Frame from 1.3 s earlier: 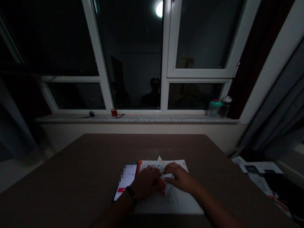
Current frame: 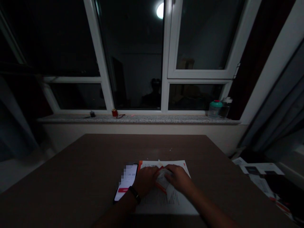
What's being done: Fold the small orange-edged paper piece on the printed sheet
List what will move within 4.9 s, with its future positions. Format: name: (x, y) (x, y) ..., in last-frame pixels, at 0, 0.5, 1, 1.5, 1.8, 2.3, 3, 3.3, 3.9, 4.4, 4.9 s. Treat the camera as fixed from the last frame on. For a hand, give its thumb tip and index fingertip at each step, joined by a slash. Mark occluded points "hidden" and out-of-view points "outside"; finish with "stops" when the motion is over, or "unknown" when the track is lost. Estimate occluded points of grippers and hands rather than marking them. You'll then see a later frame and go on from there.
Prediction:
left hand: (159, 172)/(159, 174) (157, 180)/(165, 166) (161, 186)/(163, 180) (160, 187)/(166, 173) (162, 187)/(172, 173) (166, 196)/(170, 185) (172, 202)/(173, 185) (172, 205)/(172, 190) (173, 207)/(174, 187) (164, 197)/(166, 184) (166, 200)/(168, 182)
right hand: (168, 175)/(163, 171) (167, 173)/(165, 170) (166, 173)/(165, 170) (167, 172)/(165, 168) (169, 171)/(165, 167) (169, 172)/(165, 169) (170, 171)/(165, 166) (171, 172)/(165, 166) (171, 171)/(166, 165) (171, 175)/(163, 171) (169, 173)/(165, 169)

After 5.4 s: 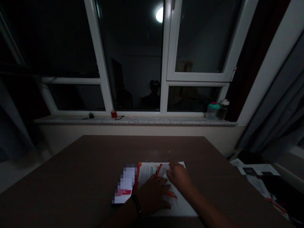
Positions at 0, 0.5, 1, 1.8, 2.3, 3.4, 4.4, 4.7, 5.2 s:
small folded orange-edged paper: (164, 177) (164, 177) (159, 174) stops
left hand: (172, 211)/(171, 189) (174, 211)/(175, 187) (167, 201)/(168, 184) (162, 205)/(163, 192) (163, 210)/(165, 191) (160, 212)/(165, 190) (163, 209)/(164, 186) stops
right hand: (170, 170)/(169, 170) (171, 171)/(170, 168) (169, 175)/(163, 175) (171, 178)/(163, 178) (168, 176)/(165, 177) (166, 179)/(162, 175) (164, 191)/(163, 178) (165, 182)/(163, 178) (166, 179)/(163, 173)

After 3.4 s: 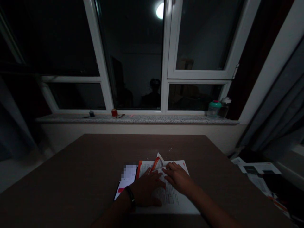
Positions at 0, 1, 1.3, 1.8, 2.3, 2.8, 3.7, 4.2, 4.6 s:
left hand: (161, 210)/(166, 188) (163, 206)/(165, 184) (163, 207)/(167, 184) (162, 206)/(166, 185) (162, 210)/(167, 186) (162, 208)/(166, 180) (163, 201)/(165, 182) (164, 196)/(164, 188) (154, 175)/(154, 168)
right hand: (166, 177)/(163, 173) (165, 189)/(163, 176) (166, 180)/(164, 176) (166, 177)/(164, 171) (169, 172)/(165, 171) (168, 173)/(164, 171) (165, 184)/(163, 172) (170, 179)/(163, 177) (167, 181)/(162, 183)

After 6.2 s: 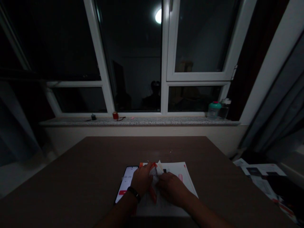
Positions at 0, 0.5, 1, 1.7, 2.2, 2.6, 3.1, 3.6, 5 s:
small folded orange-edged paper: (156, 178) (155, 178) (161, 172) (164, 172) stops
left hand: (149, 176)/(152, 165) (149, 175)/(152, 166) (159, 178)/(160, 172) (162, 188)/(167, 173) (161, 187)/(164, 172) (163, 191)/(165, 172) (164, 196)/(167, 179) (164, 202)/(167, 176) (165, 209)/(169, 181)
right hand: (160, 189)/(160, 192) (160, 189)/(160, 190) (167, 181)/(163, 180) (169, 176)/(162, 169) (170, 176)/(163, 172) (171, 177)/(163, 175) (171, 177)/(163, 174) (172, 176)/(164, 174) (172, 179)/(165, 177)

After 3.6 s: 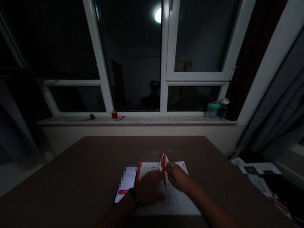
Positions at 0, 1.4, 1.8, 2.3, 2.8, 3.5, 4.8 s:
left hand: (163, 201)/(166, 176) (165, 208)/(168, 180) (165, 209)/(168, 181) (164, 216)/(169, 186) (164, 221)/(171, 190) (158, 199)/(165, 179) (162, 202)/(166, 181)

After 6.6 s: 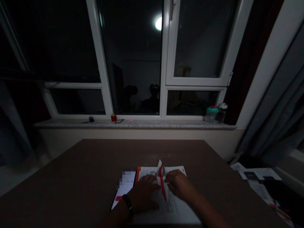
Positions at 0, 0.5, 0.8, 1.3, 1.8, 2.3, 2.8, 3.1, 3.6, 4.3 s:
small folded orange-edged paper: (161, 178) (161, 178) (161, 178) (159, 180) (159, 179) (158, 175) (154, 176) (155, 176) (158, 178) (159, 180)
left hand: (160, 211)/(162, 189) (159, 217)/(164, 194) (159, 203)/(162, 191) (158, 192)/(159, 190) (159, 192)/(162, 185) (158, 187)/(158, 179) (155, 183)/(152, 179) (155, 186)/(154, 178) (156, 192)/(160, 182) (157, 190)/(160, 182)
right hand: (171, 186)/(165, 184) (169, 190)/(165, 186) (168, 197)/(165, 186) (168, 183)/(164, 184) (168, 183)/(165, 173) (165, 188)/(160, 181) (162, 199)/(155, 193) (164, 187)/(160, 183) (166, 179)/(165, 182) (163, 179)/(162, 185)

